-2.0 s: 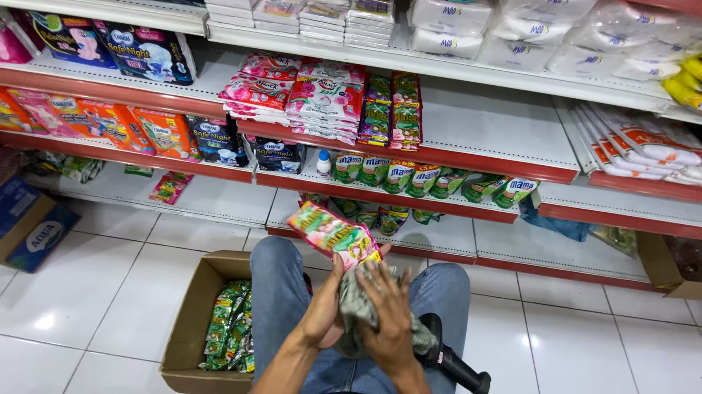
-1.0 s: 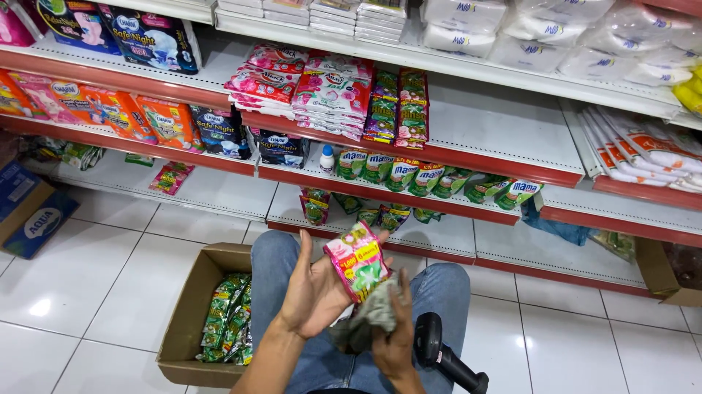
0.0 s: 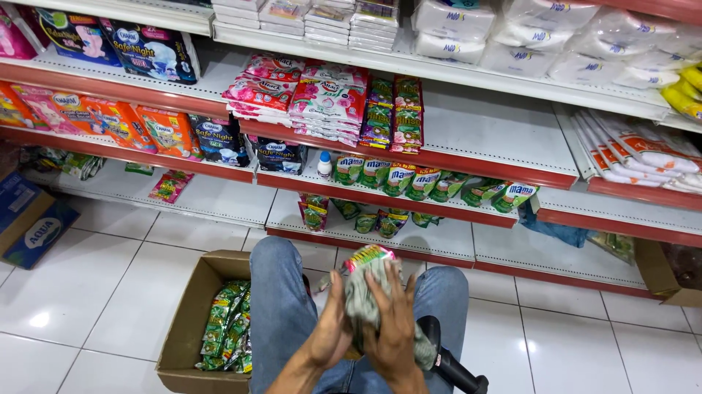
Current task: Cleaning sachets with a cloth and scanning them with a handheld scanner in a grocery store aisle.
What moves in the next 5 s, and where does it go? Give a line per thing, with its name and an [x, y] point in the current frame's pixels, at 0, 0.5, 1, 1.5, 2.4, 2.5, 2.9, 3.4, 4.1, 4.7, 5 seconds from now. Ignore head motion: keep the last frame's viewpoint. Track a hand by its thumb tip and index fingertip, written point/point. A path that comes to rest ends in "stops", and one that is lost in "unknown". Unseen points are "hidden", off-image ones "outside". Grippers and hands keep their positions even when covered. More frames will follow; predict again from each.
pink and green detergent sachet strip: [367, 259] [351, 260] [349, 263] [350, 261] [356, 251] [376, 252] [345, 257] [361, 280] [367, 249] [378, 248] [356, 267]
green checked cloth: [375, 301] [358, 310] [370, 312] [376, 299] [354, 300] [361, 300] [360, 300] [385, 301] [369, 291] [367, 287] [365, 322]
left hand: [330, 274]/[378, 267] [304, 264]/[356, 245] [307, 255]/[356, 236] [306, 252]/[361, 241] [303, 258]/[365, 252] [317, 267]/[375, 264] [288, 254]/[357, 242] [332, 273]/[374, 279] [313, 267]/[370, 264] [314, 257]/[369, 259] [280, 234]/[363, 236]
right hand: [360, 309]/[372, 277] [354, 318]/[361, 293] [376, 295]/[393, 270] [381, 287]/[401, 257] [340, 331]/[347, 283] [340, 319]/[345, 266] [350, 303]/[373, 264] [390, 288]/[412, 256] [344, 310]/[354, 268] [336, 304]/[345, 262] [347, 345]/[353, 311]

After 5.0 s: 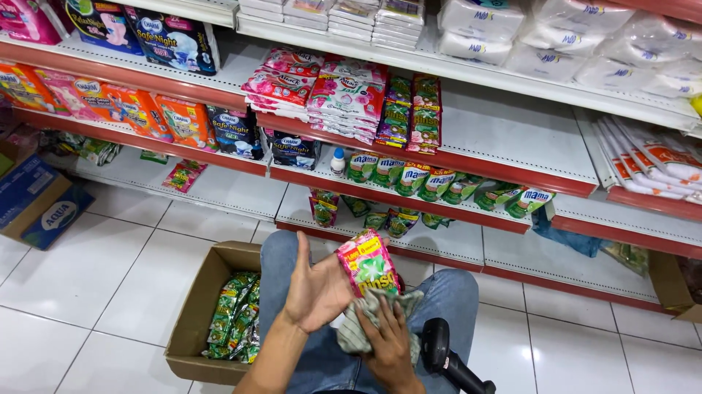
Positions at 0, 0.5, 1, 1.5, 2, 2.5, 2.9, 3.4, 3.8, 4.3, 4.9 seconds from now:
pink and green detergent sachet strip: [369, 266] [369, 256] [376, 279] [375, 263] [363, 260] [375, 250] [370, 275] [366, 278] [361, 321] [365, 295] [358, 282]
green checked cloth: [373, 322] [380, 304] [396, 322] [374, 309] [376, 309] [373, 298] [387, 335] [390, 317] [374, 284] [398, 312] [386, 337]
left hand: [294, 230]/[376, 235] [309, 241]/[383, 245] [328, 250]/[383, 259] [328, 262]/[380, 267] [298, 236]/[371, 233] [325, 249]/[383, 257] [307, 228]/[383, 240] [334, 250]/[379, 250] [330, 249]/[381, 254] [332, 250]/[380, 264] [327, 241]/[372, 253]
right hand: [354, 344]/[362, 310] [376, 303]/[391, 265] [394, 307]/[414, 278] [360, 323]/[374, 287] [378, 329]/[378, 295] [356, 308]/[366, 268] [387, 322]/[401, 294] [393, 292]/[413, 264] [359, 304]/[366, 261] [392, 306]/[400, 279] [381, 344]/[382, 320]

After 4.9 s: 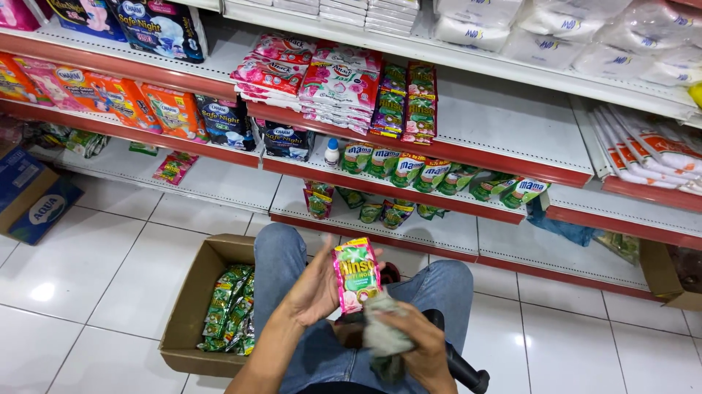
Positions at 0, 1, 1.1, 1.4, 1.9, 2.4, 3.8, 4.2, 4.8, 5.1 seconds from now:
pink and green detergent sachet strip: [356, 276] [375, 295] [368, 296] [358, 258] [361, 303] [366, 287] [372, 288] [354, 258] [360, 243] [356, 267]
green checked cloth: [385, 331] [412, 297] [392, 275] [358, 289] [385, 287] [389, 331] [406, 263] [366, 295] [367, 283] [388, 301]
left hand: [324, 235]/[371, 246] [354, 268]/[377, 271] [352, 266]/[377, 268] [311, 239]/[368, 257] [346, 265]/[366, 274] [344, 259]/[371, 264] [356, 264]/[379, 263] [338, 241]/[363, 222] [341, 243]/[365, 246] [332, 235]/[360, 232]
right hand: [380, 337]/[381, 314] [404, 282]/[412, 251] [378, 279]/[389, 234] [357, 317]/[345, 275] [369, 299]/[373, 258] [377, 332]/[379, 312] [396, 273]/[403, 242] [366, 329]/[351, 310] [363, 305]/[368, 265] [385, 300]/[395, 269]

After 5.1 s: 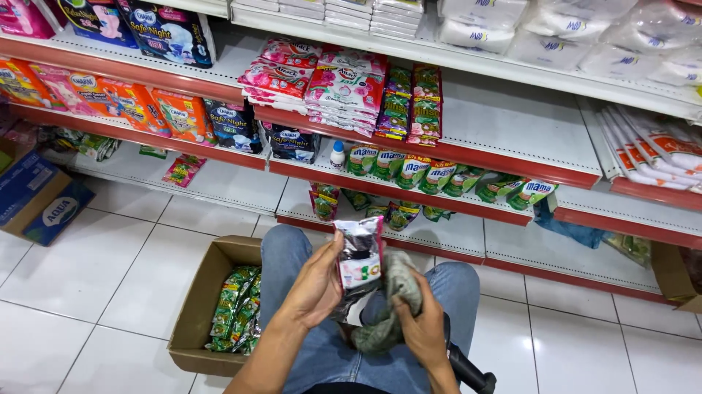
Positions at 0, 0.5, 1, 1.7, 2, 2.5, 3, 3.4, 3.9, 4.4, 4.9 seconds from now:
pink and green detergent sachet strip: [360, 266] [385, 266] [360, 306] [401, 232] [363, 244] [385, 271] [365, 283] [363, 247] [376, 237] [352, 252] [372, 272]
green checked cloth: [393, 301] [393, 302] [386, 271] [385, 272] [384, 306] [401, 310] [397, 264] [379, 303] [363, 290] [379, 313] [410, 284]
left hand: [337, 234]/[364, 232] [370, 271]/[383, 280] [362, 254]/[383, 255] [363, 256]/[381, 256] [332, 223]/[365, 223] [338, 247]/[370, 259] [358, 261]/[378, 266] [342, 241]/[368, 241] [339, 238]/[364, 235] [312, 216]/[355, 216] [356, 261]/[354, 284]
right hand: [390, 300]/[400, 268] [402, 267]/[411, 253] [360, 301]/[378, 258] [362, 295]/[376, 256] [377, 326]/[376, 302] [400, 288]/[408, 279] [379, 288]/[406, 238] [371, 332]/[353, 316] [358, 314]/[358, 268] [382, 301]/[387, 279] [422, 262]/[438, 249]

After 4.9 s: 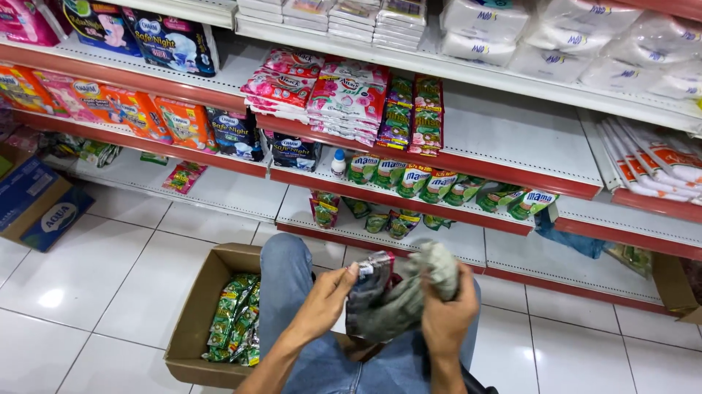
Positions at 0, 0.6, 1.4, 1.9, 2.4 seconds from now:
pink and green detergent sachet strip: [370, 280] [356, 254] [352, 250] [376, 271] [370, 315]
green checked cloth: [408, 293] [370, 309] [380, 307] [382, 315] [392, 250]
left hand: [354, 270]/[351, 292] [326, 234]/[355, 234] [318, 223]/[349, 225] [328, 262]/[360, 277] [333, 258]/[375, 261]
right hand: [420, 271]/[436, 258] [367, 332]/[355, 322] [371, 327]/[364, 313] [391, 279]/[394, 265] [370, 279]/[389, 240]

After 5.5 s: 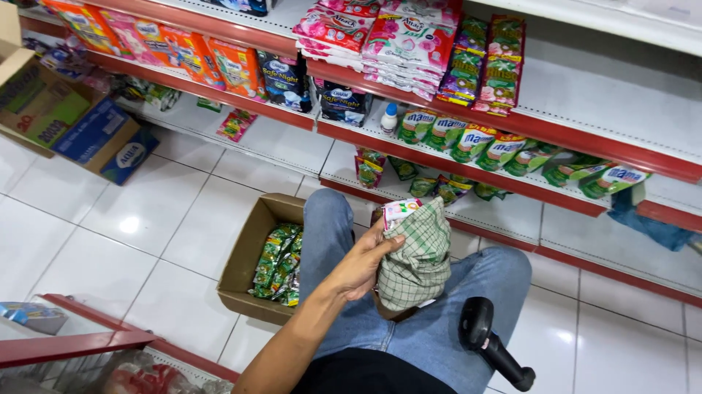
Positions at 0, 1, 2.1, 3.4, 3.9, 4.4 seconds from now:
pink and green detergent sachet strip: [399, 212] [412, 215] [430, 258] [419, 263] [393, 294] [406, 256]
green checked cloth: [415, 257] [440, 239] [492, 233] [479, 271] [416, 240] [462, 273]
left hand: [403, 239]/[410, 213] [390, 230]/[423, 223] [383, 230]/[437, 239] [364, 223]/[421, 235] [359, 212]/[414, 228] [368, 218]/[413, 227]
right hand: outside/[600, 282] [412, 259]/[433, 224] [467, 237]/[494, 220] [471, 255]/[485, 245] [397, 275]/[407, 236] [458, 284]/[474, 271]

